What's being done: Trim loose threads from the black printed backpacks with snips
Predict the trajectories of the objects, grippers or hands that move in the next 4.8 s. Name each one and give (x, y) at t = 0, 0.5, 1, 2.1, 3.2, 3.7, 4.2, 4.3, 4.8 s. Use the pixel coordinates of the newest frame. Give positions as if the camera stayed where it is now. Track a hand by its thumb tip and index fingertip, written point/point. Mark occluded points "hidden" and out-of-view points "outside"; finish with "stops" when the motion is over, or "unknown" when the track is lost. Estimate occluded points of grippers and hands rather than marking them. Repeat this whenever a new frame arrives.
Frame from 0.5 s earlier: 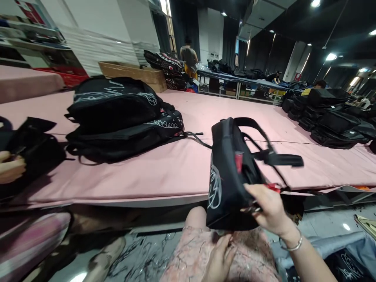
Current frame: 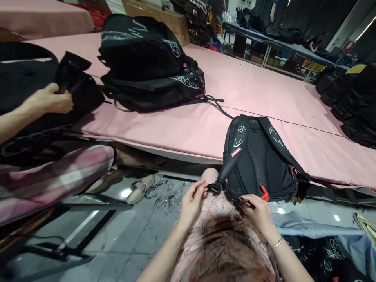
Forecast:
black backpack with white print: (257, 159) (261, 161) (260, 163) stops
thread snips with red tie: (248, 204) (257, 199) (251, 193) (239, 174) (231, 184) (230, 185) (235, 180) stops
left hand: (206, 187)/(207, 183) (233, 193)/(233, 181) (238, 201)/(236, 187) (232, 194)/(221, 180) (224, 189)/(225, 186) (226, 189)/(225, 187) (222, 187)/(221, 185) (222, 187)/(221, 185) (226, 186)/(225, 187)
right hand: (248, 206)/(239, 201) (255, 201)/(253, 194) (254, 195)/(249, 192) (231, 174)/(237, 177) (237, 187)/(233, 185) (234, 188)/(231, 184) (241, 183)/(238, 180) (241, 182)/(237, 179) (239, 178)/(238, 179)

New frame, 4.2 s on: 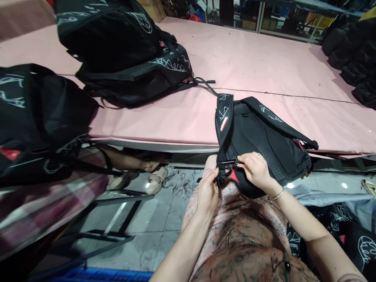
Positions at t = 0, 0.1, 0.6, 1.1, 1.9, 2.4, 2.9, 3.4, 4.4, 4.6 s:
thread snips with red tie: (233, 162) (232, 162) (232, 161) (235, 161) (235, 164) (239, 160) (235, 159) (241, 160) (240, 159) (234, 169)
right hand: (239, 164)/(236, 162) (239, 164)/(236, 162) (236, 160)/(236, 161) (243, 161)/(239, 162) (242, 162)/(242, 164) (239, 162)/(240, 160) (239, 159)/(239, 158) (244, 160)/(243, 158) (241, 163)/(239, 161) (228, 176)/(229, 164)

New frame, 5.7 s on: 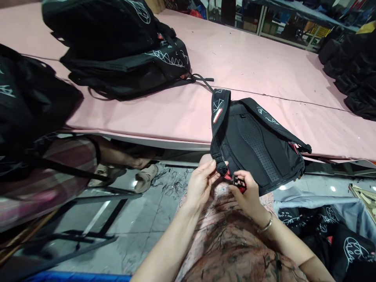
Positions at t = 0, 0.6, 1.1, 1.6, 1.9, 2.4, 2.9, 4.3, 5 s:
thread snips with red tie: (236, 183) (234, 174) (238, 174) (240, 173) (234, 173) (234, 172) (232, 171) (237, 171) (233, 171)
right hand: (233, 185)/(232, 178) (236, 176)/(234, 175) (236, 176)/(235, 178) (237, 174)/(237, 175) (238, 177)/(235, 172) (238, 175)/(235, 171) (235, 174)/(232, 170) (239, 174)/(238, 171) (237, 174)/(234, 169)

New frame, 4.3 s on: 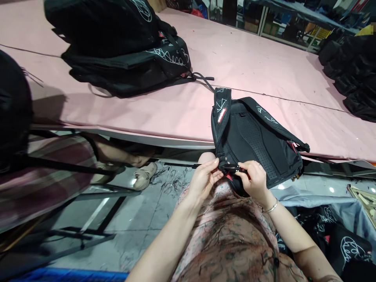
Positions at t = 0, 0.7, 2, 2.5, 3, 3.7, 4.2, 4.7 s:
thread snips with red tie: (236, 168) (232, 169) hidden hidden (249, 181) (235, 180) (232, 179) (245, 163)

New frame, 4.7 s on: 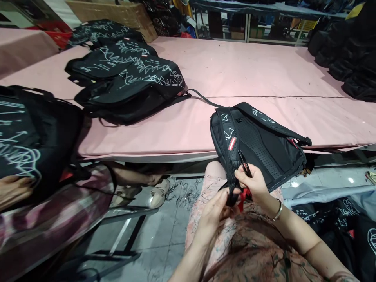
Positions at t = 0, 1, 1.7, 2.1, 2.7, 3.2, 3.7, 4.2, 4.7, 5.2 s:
black backpack with white print: (257, 149) (256, 147) (256, 149) (253, 150) (246, 155) (239, 154) (236, 153) (233, 152) (230, 153) (220, 157)
thread snips with red tie: (245, 166) (235, 186) (266, 183) (294, 148) (246, 153) (235, 155) (232, 153) (229, 150) (221, 151) (212, 142)
left hand: (228, 193)/(234, 192) (222, 192)/(221, 187) (198, 195)/(210, 206) (243, 185)/(242, 174) (228, 159)/(227, 154) (221, 161)/(222, 155) (219, 161)/(220, 155) (213, 162)/(217, 156) (210, 165)/(214, 156) (195, 171)/(198, 158)
right hand: (235, 173)/(240, 178) (239, 195)/(235, 188) (259, 184)/(256, 180) (286, 154)/(285, 153) (239, 153)/(241, 155) (229, 156)/(232, 156) (227, 154)/(229, 155) (224, 154)/(228, 153) (216, 154)/(220, 153) (211, 147)/(214, 143)

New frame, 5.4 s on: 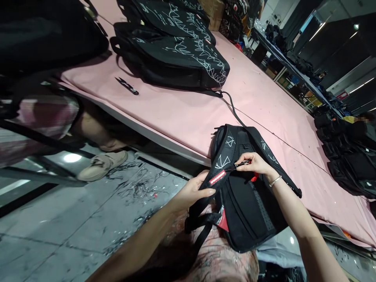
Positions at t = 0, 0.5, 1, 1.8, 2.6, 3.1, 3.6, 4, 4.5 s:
black backpack with white print: (248, 188) (246, 185) (246, 185) (247, 185) (247, 188) (249, 188) (251, 189) (256, 189) (262, 192)
thread snips with red tie: (240, 164) (236, 163) (236, 163) (227, 173) (235, 162) (233, 164) (229, 173) (241, 179) (246, 183)
left hand: (217, 191)/(222, 176) (217, 190)/(222, 175) (217, 191)/(221, 176) (220, 191)/(225, 176) (217, 187)/(222, 175) (219, 187)/(223, 176) (226, 187)/(227, 175) (235, 188)/(234, 170) (246, 192)/(242, 175)
right hand: (238, 170)/(237, 166) (235, 169)/(234, 166) (234, 170)/(234, 167) (226, 179)/(226, 174) (234, 166)/(233, 161) (232, 169)/(230, 164) (229, 175)/(225, 172) (246, 181)/(244, 175) (251, 187)/(249, 182)

